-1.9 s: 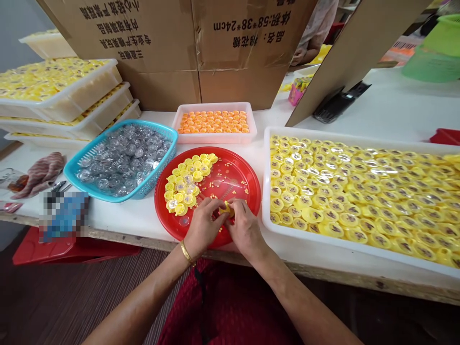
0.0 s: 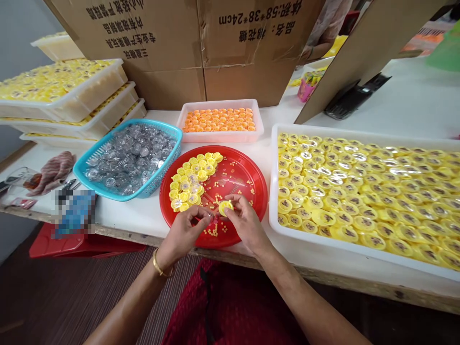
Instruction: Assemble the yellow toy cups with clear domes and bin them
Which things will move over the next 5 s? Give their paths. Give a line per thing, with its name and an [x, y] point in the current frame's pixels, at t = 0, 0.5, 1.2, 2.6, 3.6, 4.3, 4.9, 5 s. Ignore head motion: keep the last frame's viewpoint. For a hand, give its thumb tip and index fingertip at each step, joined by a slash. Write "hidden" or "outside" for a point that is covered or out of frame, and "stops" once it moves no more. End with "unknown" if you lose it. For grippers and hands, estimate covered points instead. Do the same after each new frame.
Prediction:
clear plastic dome: [209, 217] [211, 209] [208, 205] [225, 202] stops
left hand: [210, 217]/[209, 222] [214, 208]/[212, 209] [205, 205]/[209, 200] [229, 217]/[228, 219] [225, 202]/[220, 207] [227, 204]/[225, 215] [225, 210]/[227, 200] [224, 210]/[227, 200]
right hand: [226, 207]/[227, 199] [223, 207]/[225, 204] [220, 208]/[224, 204] [233, 200]/[230, 197] [227, 204]/[228, 197] stops

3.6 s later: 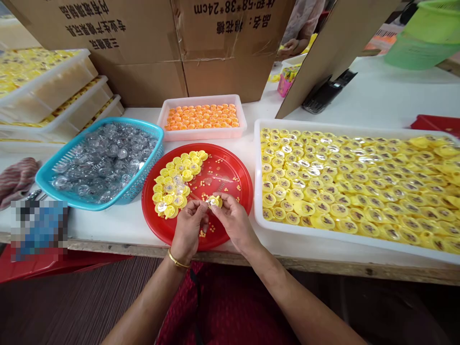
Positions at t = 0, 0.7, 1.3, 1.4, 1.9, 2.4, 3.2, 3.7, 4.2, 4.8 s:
yellow toy cup: [215, 201] [215, 202] [214, 203] [215, 203] [215, 205] [215, 209] [287, 208] hidden hidden hidden
clear plastic dome: [213, 200] [214, 201] [213, 202] [214, 202] [215, 205] [215, 207] [287, 207] hidden hidden hidden
left hand: [211, 201]/[206, 207] [213, 204]/[211, 215] [211, 209]/[212, 199] [211, 210]/[213, 200] [214, 212]/[218, 203] [214, 211]/[215, 208] [220, 218]/[221, 213] [204, 217]/[212, 213] [179, 201]/[179, 204] [148, 203]/[146, 203]
right hand: [212, 204]/[214, 196] [214, 204]/[213, 197] [212, 205]/[211, 197] [211, 205]/[211, 197] [213, 204]/[211, 199] [215, 212]/[211, 200] [285, 204]/[284, 205] [286, 201]/[287, 200] [209, 215]/[207, 213] [174, 217]/[173, 208]

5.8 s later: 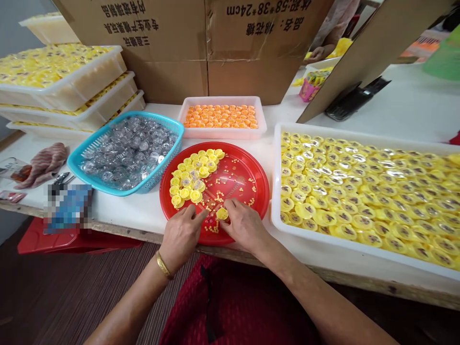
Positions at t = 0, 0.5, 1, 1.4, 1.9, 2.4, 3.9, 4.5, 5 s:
yellow toy cup: [222, 214] [227, 213] [231, 213] [232, 208] [233, 210] [232, 202] [229, 201] [231, 210] [321, 212]
clear plastic dome: hidden hidden hidden [185, 210] [200, 207] [217, 204] [229, 200] [231, 208] [323, 211]
left hand: [202, 219]/[209, 213] [207, 221]/[220, 209] [210, 220]/[226, 208] [206, 215]/[216, 203] [202, 214]/[216, 203] [215, 203]/[216, 196] [231, 198]/[225, 195] [234, 208]/[230, 211] [240, 209]/[235, 201]
right hand: [224, 219]/[225, 212] [228, 218]/[230, 211] [230, 215]/[233, 210] [233, 212]/[236, 207] [232, 213]/[237, 209] [231, 206]/[231, 197] [234, 196]/[225, 199] [231, 210]/[229, 202] [321, 214]/[315, 206]

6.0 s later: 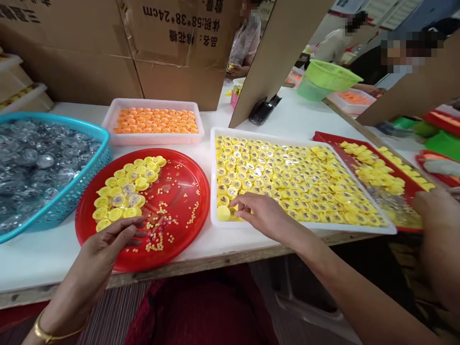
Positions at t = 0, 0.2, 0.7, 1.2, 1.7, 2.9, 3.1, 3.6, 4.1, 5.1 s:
yellow toy cup: [130, 214] [130, 214] [130, 214] [130, 214] [130, 214] [130, 214] [130, 214] [130, 214] [130, 214] [146, 219]
clear plastic dome: hidden hidden hidden [118, 238] [118, 238] [118, 238] [118, 238] [118, 238] [114, 237] [106, 236]
left hand: [140, 226]/[143, 220] [148, 226]/[150, 221] [161, 225]/[161, 222] [190, 220]/[189, 217] [179, 227]/[179, 224] [167, 231]/[171, 228] [173, 230]/[176, 227] [187, 228]/[189, 225] [134, 236]/[145, 230] [115, 229]/[113, 239]
right hand: [237, 211]/[233, 208] [230, 216]/[218, 209] [235, 212]/[234, 215] [236, 215]/[233, 210] [241, 217]/[235, 214] [261, 205]/[253, 198] [259, 212]/[250, 211] [238, 208]/[236, 212] [248, 205]/[238, 211] [147, 223]/[152, 217]

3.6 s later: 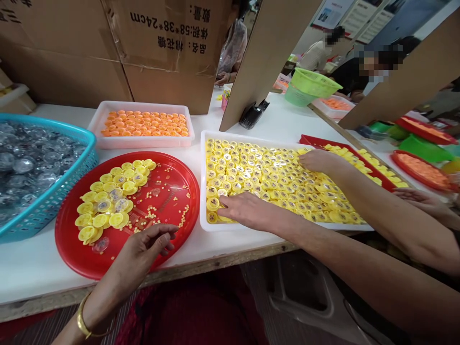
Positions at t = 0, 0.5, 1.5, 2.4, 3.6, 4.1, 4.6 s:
yellow toy cup: [116, 220] [116, 220] [133, 225] [151, 220] [148, 215] [146, 213] [145, 212]
clear plastic dome: [101, 245] [96, 245] [87, 244] [139, 224] [147, 214] stops
left hand: [174, 232]/[176, 229] [118, 242]/[130, 236] [97, 236]/[95, 246] [130, 225]/[133, 222] [143, 217]/[142, 215] [148, 220]/[145, 216] [147, 224]/[143, 219]
right hand: [226, 211]/[225, 214] [237, 207]/[227, 213] [134, 228]/[139, 222] [150, 224]/[154, 208] [146, 221]/[152, 209] [146, 219]/[152, 210] [147, 216]/[151, 209]

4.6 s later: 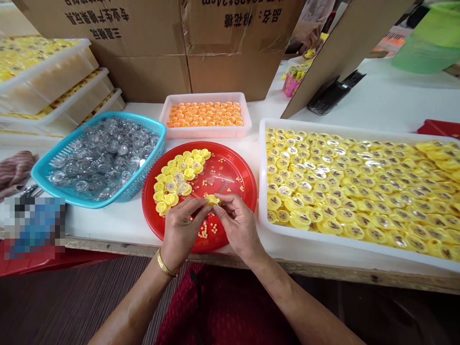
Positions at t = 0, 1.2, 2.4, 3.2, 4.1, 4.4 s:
yellow toy cup: [212, 199] [290, 210] hidden hidden hidden hidden
yellow toy cup: hidden hidden hidden [186, 188] [210, 204] [215, 203]
clear plastic dome: [212, 198] [291, 209] hidden hidden hidden hidden
left hand: [213, 210]/[210, 205] [235, 213]/[231, 200] [232, 219]/[237, 216] [182, 186]/[184, 190] [209, 205]/[202, 203] [197, 205]/[197, 202]
right hand: [215, 204]/[215, 197] [292, 210]/[287, 204] [287, 214]/[287, 211] [188, 196]/[190, 185] [211, 209]/[208, 199] [213, 210]/[211, 198]

